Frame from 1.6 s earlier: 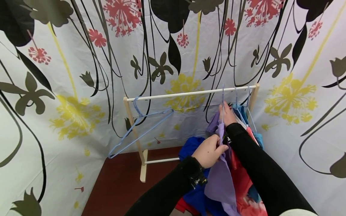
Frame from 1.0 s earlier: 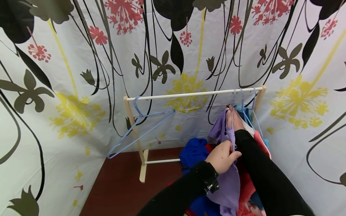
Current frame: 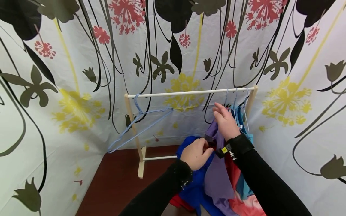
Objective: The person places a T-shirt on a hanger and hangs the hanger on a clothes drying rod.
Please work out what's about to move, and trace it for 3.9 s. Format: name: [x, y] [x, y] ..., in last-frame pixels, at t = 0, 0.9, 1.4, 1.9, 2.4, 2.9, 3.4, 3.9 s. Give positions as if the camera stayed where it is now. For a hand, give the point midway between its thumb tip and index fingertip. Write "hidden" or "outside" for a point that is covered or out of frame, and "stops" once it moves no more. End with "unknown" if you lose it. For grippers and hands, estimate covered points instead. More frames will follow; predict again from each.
light blue hanger: [143, 121] [143, 121] [143, 121] [146, 120] [149, 121] [154, 118] [164, 127] [171, 142]
left hand: [212, 149] [149, 138] [129, 133] [129, 135] [138, 140] [144, 137] [155, 150] [161, 164]
right hand: [218, 107] [198, 131] [204, 137] [205, 138] [205, 139] [206, 141] [203, 144] [193, 151]

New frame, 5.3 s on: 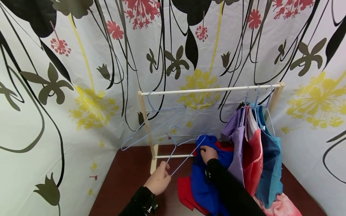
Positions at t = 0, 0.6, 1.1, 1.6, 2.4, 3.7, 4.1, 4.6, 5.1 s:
royal blue T-shirt: [203, 177] [207, 176] [208, 177] [209, 179] [208, 183] [209, 185] [207, 184] [208, 183] [204, 183]
light blue hanger: [179, 150] [180, 152] [185, 155] [189, 158] [196, 156] [204, 155] [209, 151] [211, 151] [214, 148]
left hand: [171, 173] [169, 176] [171, 180] [175, 180] [185, 177] [197, 172] [188, 172] [194, 186] [182, 186]
right hand: [204, 150] [215, 141] [217, 137] [218, 139] [208, 146] [204, 149] [210, 144] [213, 142] [216, 137]

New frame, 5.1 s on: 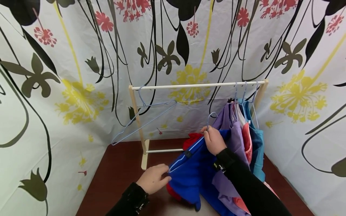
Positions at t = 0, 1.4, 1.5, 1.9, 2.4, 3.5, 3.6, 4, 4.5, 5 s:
royal blue T-shirt: [194, 174] [196, 170] [196, 170] [196, 170] [198, 170] [205, 169] [207, 169] [214, 166] [216, 163] [215, 163]
light blue hanger: [203, 142] [201, 141] [203, 140] [201, 141] [199, 140] [203, 125] [207, 121] [222, 107] [227, 108] [225, 109]
left hand: [172, 179] [187, 159] [185, 163] [184, 165] [178, 165] [201, 155] [206, 151] [224, 136] [232, 136] [223, 142]
right hand: [205, 132] [202, 135] [203, 134] [202, 135] [215, 136] [206, 119] [209, 114] [221, 99] [227, 101] [231, 104]

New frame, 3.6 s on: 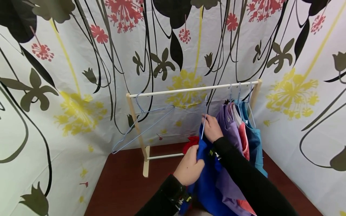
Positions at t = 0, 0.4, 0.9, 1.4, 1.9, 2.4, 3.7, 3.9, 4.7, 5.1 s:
royal blue T-shirt: [207, 171] [214, 167] [216, 164] [214, 164] [213, 139] stops
light blue hanger: [204, 123] [217, 108] [223, 109] [221, 110] stops
red T-shirt: [190, 144] [190, 144] [190, 144] [190, 144] [190, 144] [190, 144] [190, 144] [190, 144] [190, 144] [183, 166]
light blue hanger: [144, 119] [144, 119] [144, 119] [144, 119] [144, 119] [144, 119] [150, 119] [149, 118] [160, 142] [162, 149]
left hand: [204, 152] [221, 136] [229, 136] [221, 143] [197, 148] [152, 136] [141, 145] [141, 145] [151, 171] [153, 178]
right hand: [206, 116] [217, 101] [222, 102] [226, 105] [208, 113] [198, 132] [203, 152] [201, 152] [190, 149] [187, 151]

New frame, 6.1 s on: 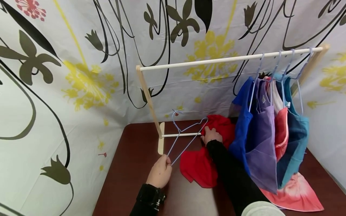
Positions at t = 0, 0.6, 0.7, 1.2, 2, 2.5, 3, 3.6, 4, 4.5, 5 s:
light blue hanger: [182, 137] [183, 132] [184, 129] [185, 125] [186, 127] [188, 132] [190, 132] [199, 128] [205, 126] [206, 127] [211, 125]
left hand: [171, 165] [171, 160] [172, 157] [174, 150] [172, 153] [172, 158] [175, 158] [187, 151] [191, 149] [195, 146] [187, 144]
right hand: [206, 134] [210, 132] [209, 132] [204, 132] [218, 118] [229, 111] [231, 112] [214, 116] [210, 120] [208, 122] [213, 115]

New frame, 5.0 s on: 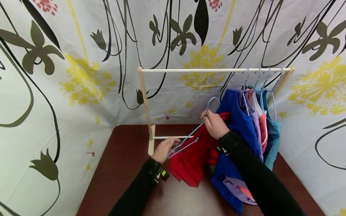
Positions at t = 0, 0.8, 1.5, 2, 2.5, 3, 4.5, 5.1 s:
red T-shirt: [196, 153] [196, 152] [198, 151] [197, 150] [195, 150] [194, 148] [205, 147] [220, 139]
light blue hanger: [203, 126] [208, 125] [201, 127] [204, 125] [202, 124] [195, 122] [212, 113] [230, 94]
left hand: [180, 143] [175, 159] [188, 143] [184, 137] [182, 145] [174, 144] [201, 149] [229, 132]
right hand: [205, 117] [210, 115] [202, 121] [205, 120] [202, 119] [212, 122] [213, 107] [229, 86]

